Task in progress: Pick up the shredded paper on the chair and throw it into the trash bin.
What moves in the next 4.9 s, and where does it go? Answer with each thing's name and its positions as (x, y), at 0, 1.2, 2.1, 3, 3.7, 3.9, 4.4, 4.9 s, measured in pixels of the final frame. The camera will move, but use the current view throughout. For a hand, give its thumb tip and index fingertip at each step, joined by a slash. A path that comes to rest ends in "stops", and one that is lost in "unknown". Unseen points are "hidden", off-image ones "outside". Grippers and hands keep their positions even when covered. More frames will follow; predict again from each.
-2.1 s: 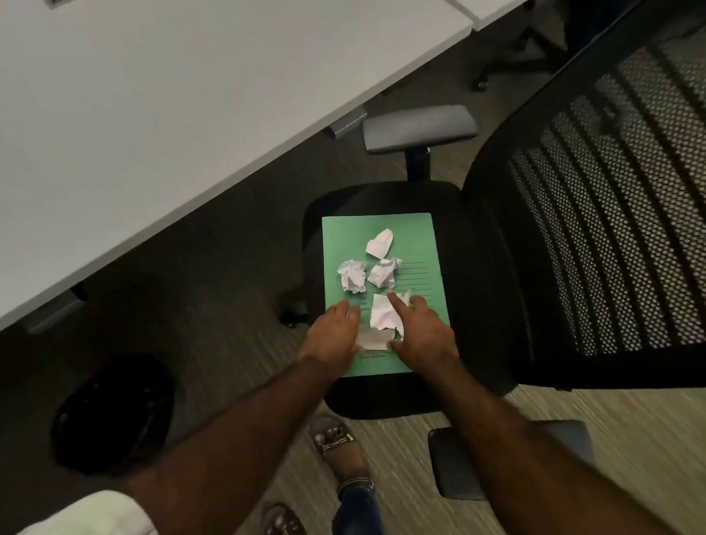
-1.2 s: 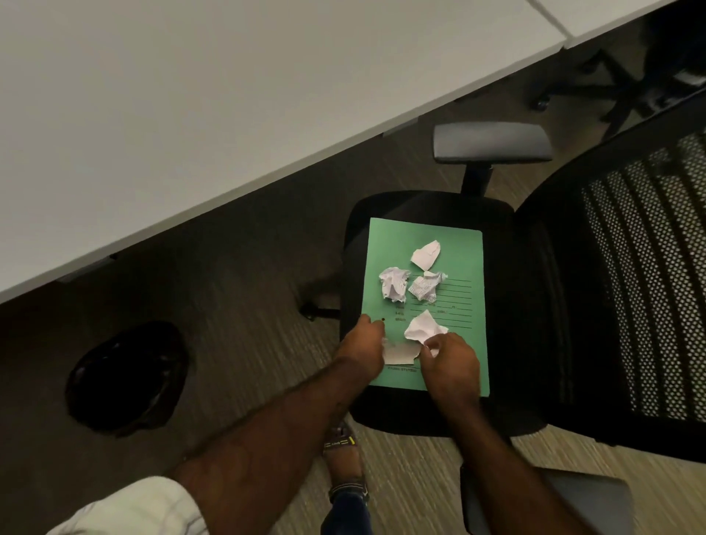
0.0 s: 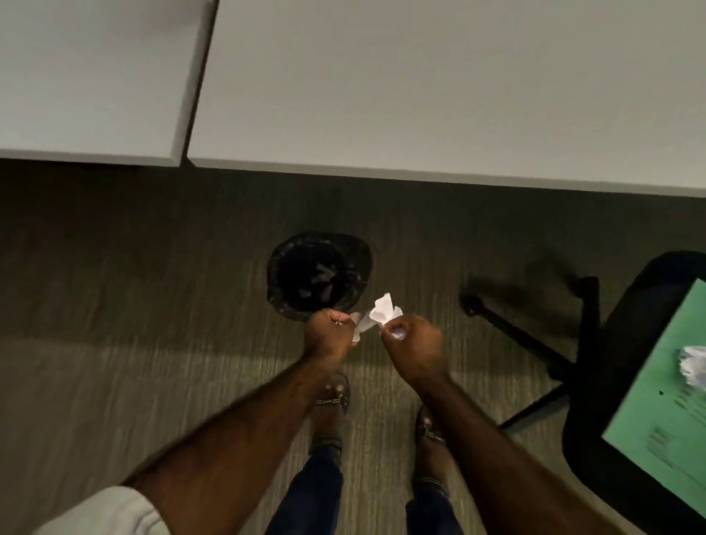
crumpled white paper ball: (694, 366) (694, 366) (694, 366) (695, 369) (660, 368) (620, 340) (435, 299) (315, 288)
crumpled white paper ball: outside outside outside outside (681, 394) (658, 368) (471, 309) (335, 288)
left hand: (358, 317)/(352, 324) (292, 275)/(287, 275) (591, 294)/(581, 280) (705, 388)/outside (666, 371)/(672, 367) (628, 353)/(635, 344) (449, 307)/(457, 307) (321, 284)/(325, 285)
right hand: (383, 331)/(386, 331) (310, 279)/(313, 266) (607, 338)/(638, 315) outside outside/(696, 397) (675, 377)/(664, 368) (476, 316)/(472, 313) (333, 302)/(331, 288)

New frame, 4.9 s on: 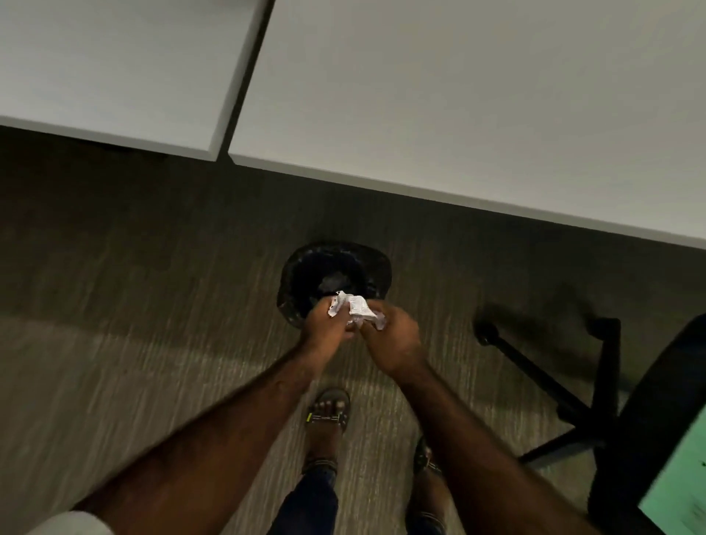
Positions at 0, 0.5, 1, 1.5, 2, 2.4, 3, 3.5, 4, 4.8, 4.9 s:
crumpled white paper ball: (364, 310) (335, 287) hidden hidden hidden hidden hidden hidden hidden hidden hidden
small white paper scrap: outside outside outside outside outside outside (642, 415) (490, 362) (361, 307) hidden hidden
left hand: (347, 302)/(351, 303) (317, 291)/(307, 281) (390, 314)/(385, 302) (609, 401)/(618, 381) (673, 442)/(681, 422) (686, 448)/(689, 424) (665, 430)/(671, 403) (482, 370)/(492, 361) (345, 322)/(349, 314) (337, 323)/(334, 312) (354, 324)/(350, 313)
right hand: (362, 325)/(360, 309) (342, 311)/(354, 278) (454, 336)/(468, 306) outside outside outside (684, 438)/(682, 413) (496, 372)/(502, 361) (369, 337)/(392, 301) (371, 353)/(383, 321) (391, 357)/(405, 326)

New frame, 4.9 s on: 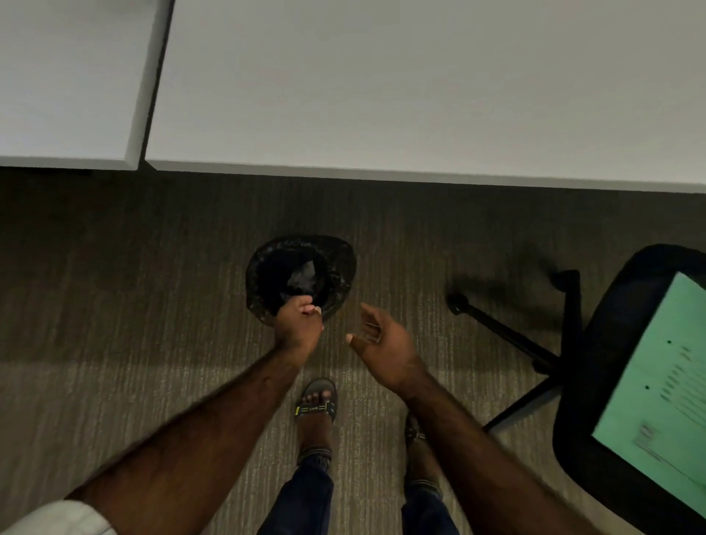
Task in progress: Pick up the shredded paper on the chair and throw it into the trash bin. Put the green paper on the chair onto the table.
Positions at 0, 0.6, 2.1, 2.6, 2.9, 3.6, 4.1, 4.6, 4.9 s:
green paper folder: (665, 395) (665, 395) (640, 365) (634, 332) (605, 336) (560, 278) (515, 103) outside outside
left hand: (316, 312)/(311, 303) (555, 338)/(549, 330) (609, 372)/(614, 363) (579, 344)/(582, 333) (533, 347)/(538, 335) (423, 316)/(437, 296) (369, 97)/(390, 77) outside outside
right hand: (349, 337)/(361, 305) (613, 356)/(631, 333) outside outside outside (695, 338)/outside (625, 114)/(697, 29) outside outside

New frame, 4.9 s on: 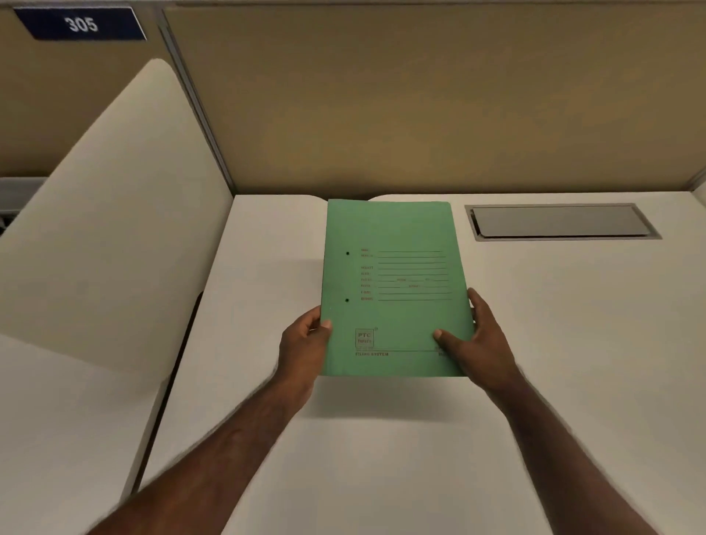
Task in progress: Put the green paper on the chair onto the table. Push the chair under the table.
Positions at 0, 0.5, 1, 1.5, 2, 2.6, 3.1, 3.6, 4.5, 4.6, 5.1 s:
green paper folder: (395, 285) (387, 243) stops
left hand: (327, 326)/(338, 310) (338, 275)/(342, 267) (342, 263)/(342, 260) (342, 265)/(338, 266) (342, 266)/(328, 276) (326, 312)/(311, 301) (287, 427)/(268, 403) outside outside outside unknown
right hand: (436, 335)/(459, 288) (423, 279)/(439, 246) (417, 270)/(425, 249) (412, 269)/(437, 250) (415, 272)/(438, 253) (408, 319)/(434, 292) (377, 454)/(414, 403) outside outside outside unknown

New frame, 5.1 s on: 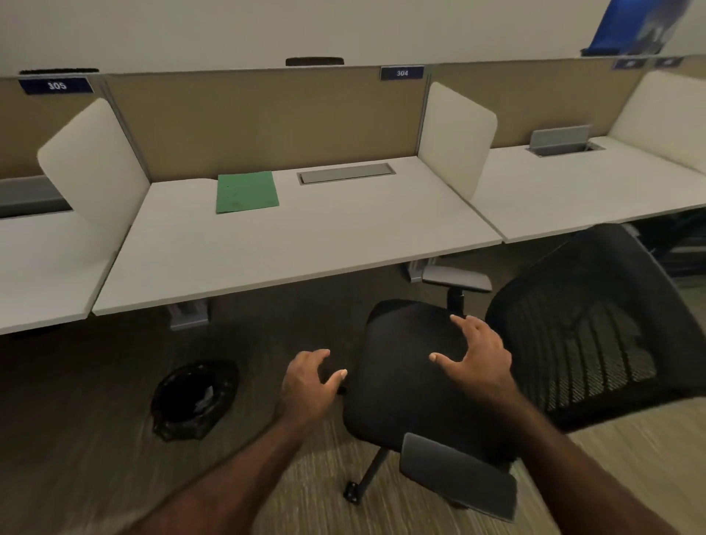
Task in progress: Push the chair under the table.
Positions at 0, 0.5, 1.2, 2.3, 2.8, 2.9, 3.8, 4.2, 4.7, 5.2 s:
black mesh office chair: (496, 375) (496, 375) (523, 390) (475, 371) (439, 388) (436, 386) (389, 403) (363, 386) (299, 348) (268, 321)
left hand: (343, 371)/(327, 350) (440, 416)/(423, 389) (429, 492)/(436, 442) (362, 472)/(385, 434) (275, 445)/(306, 420) (263, 440)/(286, 412) (274, 438)/(243, 425) (252, 414)/(232, 402) (251, 314)/(267, 338) (202, 277)/(231, 303)
right hand: (429, 356)/(454, 315) (593, 355)/(615, 308) (649, 359)/(662, 326) (594, 354)/(619, 304) (495, 382)/(507, 362) (483, 406)/(483, 377) (490, 446)/(436, 398) (423, 440)/(400, 385) (346, 357)/(337, 329) (292, 323)/(301, 305)

